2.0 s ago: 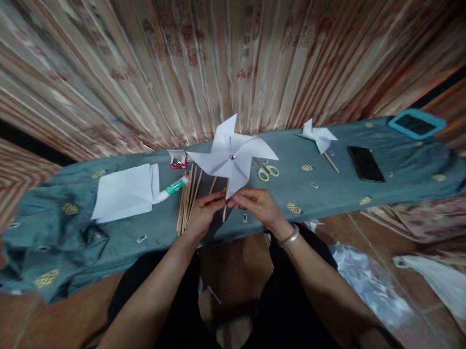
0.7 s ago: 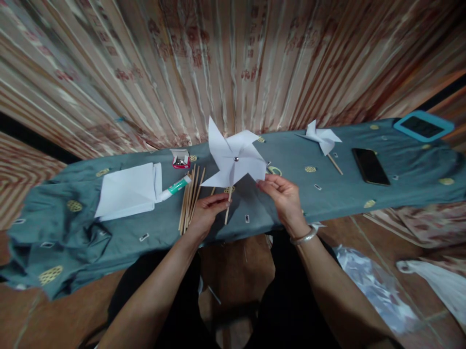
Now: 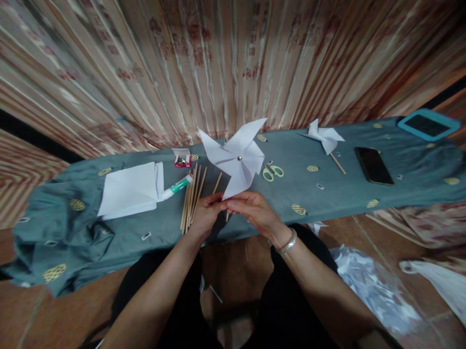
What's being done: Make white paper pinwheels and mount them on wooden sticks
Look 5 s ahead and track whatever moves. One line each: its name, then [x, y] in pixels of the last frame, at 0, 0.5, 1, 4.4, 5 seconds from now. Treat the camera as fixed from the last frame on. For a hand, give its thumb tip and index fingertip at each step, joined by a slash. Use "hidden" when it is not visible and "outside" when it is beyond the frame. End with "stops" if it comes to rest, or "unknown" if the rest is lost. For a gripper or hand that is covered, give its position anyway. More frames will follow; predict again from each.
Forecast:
white paper pinwheel on a wooden stick: [239, 160] [236, 159] [237, 154] [321, 138] [319, 139]
right hand: [226, 203]/[223, 201] [257, 186]/[254, 188] [234, 208]/[237, 211] [324, 156]/[328, 159] [171, 330]/[161, 324]

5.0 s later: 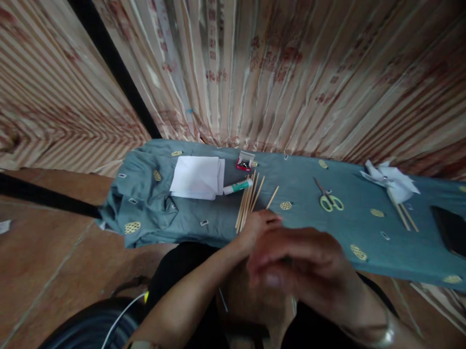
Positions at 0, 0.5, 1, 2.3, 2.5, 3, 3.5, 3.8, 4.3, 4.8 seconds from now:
square sheet of white paper: [195, 177] [195, 177] [194, 177] [280, 152] [297, 177] [302, 215] [301, 217] [300, 213] [299, 213] [291, 211]
right hand: [269, 323]/[254, 312] [198, 233]/[195, 230] [196, 191]/[200, 190] [301, 168]/[300, 165] [330, 197]/[324, 190] [323, 239]/[313, 230] [322, 241]/[311, 234] [318, 232]/[313, 232] [318, 223]/[314, 221] [305, 209]/[303, 210]

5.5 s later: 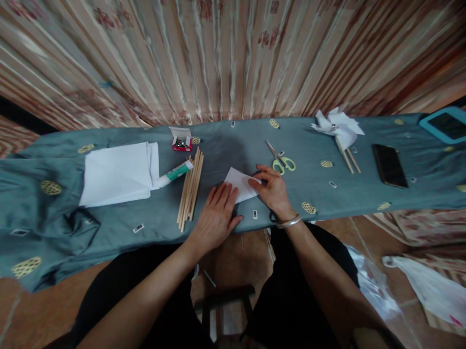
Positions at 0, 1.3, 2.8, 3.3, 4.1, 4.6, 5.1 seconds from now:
left hand: [241, 218]/[238, 192] [248, 224]/[244, 198] [250, 226]/[243, 197] [235, 232]/[231, 206] [226, 243]/[220, 217] [226, 243]/[220, 217] [223, 238]/[220, 215]
right hand: [250, 180]/[250, 180] [244, 175]/[242, 177] [247, 192]/[258, 171] [271, 185]/[282, 169] [253, 203]/[245, 187] [270, 202]/[270, 188] [235, 214]/[231, 194]

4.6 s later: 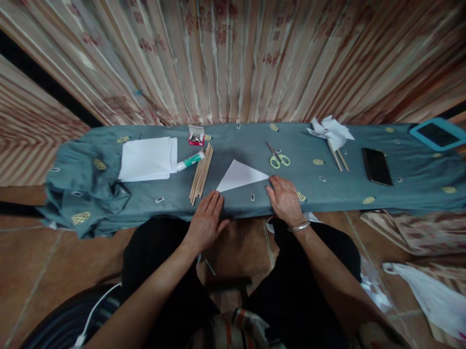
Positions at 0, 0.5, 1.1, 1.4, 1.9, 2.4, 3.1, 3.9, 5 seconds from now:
square sheet of white paper: [240, 176] [239, 174] [242, 177] [239, 178] [241, 179] [248, 182] [244, 189] [236, 186] [239, 185]
left hand: [227, 219]/[223, 198] [225, 213]/[223, 195] [225, 196]/[214, 178] [231, 194]/[221, 173] [232, 196]/[227, 172] [237, 209]/[242, 188] [225, 190]/[233, 189] [225, 196]/[226, 197] [234, 195]/[240, 184]
right hand: [265, 189]/[267, 178] [235, 195]/[233, 180] [229, 200]/[230, 181] [243, 178]/[250, 162] [253, 175]/[249, 168] [271, 178]/[270, 177] [268, 195]/[260, 185] [252, 197]/[248, 197] [253, 186]/[251, 185]

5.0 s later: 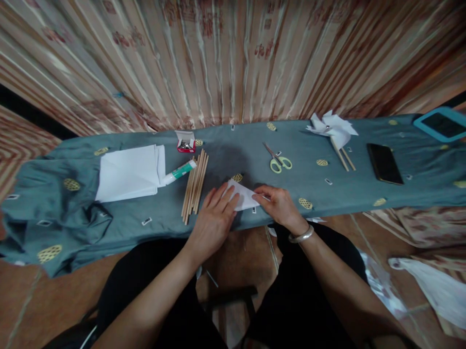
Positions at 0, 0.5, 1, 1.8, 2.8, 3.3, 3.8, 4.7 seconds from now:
square sheet of white paper: [238, 197] [232, 198] [233, 197] [233, 198] [237, 201] [231, 204] stops
left hand: [233, 210]/[239, 196] [243, 225]/[245, 202] [244, 226]/[245, 202] [241, 229]/[243, 204] [207, 243]/[209, 219] [206, 246]/[207, 221] [201, 247]/[205, 222] [205, 236]/[198, 213]
right hand: [254, 195]/[252, 195] [252, 194]/[250, 194] [252, 193]/[251, 194] [246, 204]/[248, 189] [270, 198]/[269, 186] [248, 204]/[243, 188] [231, 214]/[235, 187] [246, 195]/[245, 193]

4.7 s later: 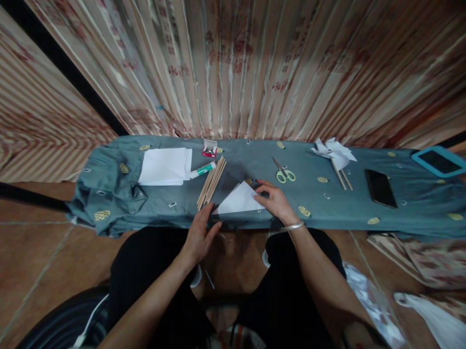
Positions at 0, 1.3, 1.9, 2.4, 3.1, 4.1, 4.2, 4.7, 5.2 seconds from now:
square sheet of white paper: [240, 200] [257, 176] [241, 160] [223, 148] [235, 156] stops
scissors with light green handles: [282, 172] [282, 174] [275, 183] [262, 193] [257, 195] stops
left hand: [217, 221]/[213, 203] [242, 173]/[239, 172] [227, 162]/[223, 160] [209, 156]/[204, 156] [220, 159]/[216, 159] stops
right hand: [254, 196]/[253, 195] [282, 177]/[284, 174] [274, 186]/[277, 185] [261, 197]/[251, 190] [255, 201]/[247, 192] [253, 202]/[246, 193] stops

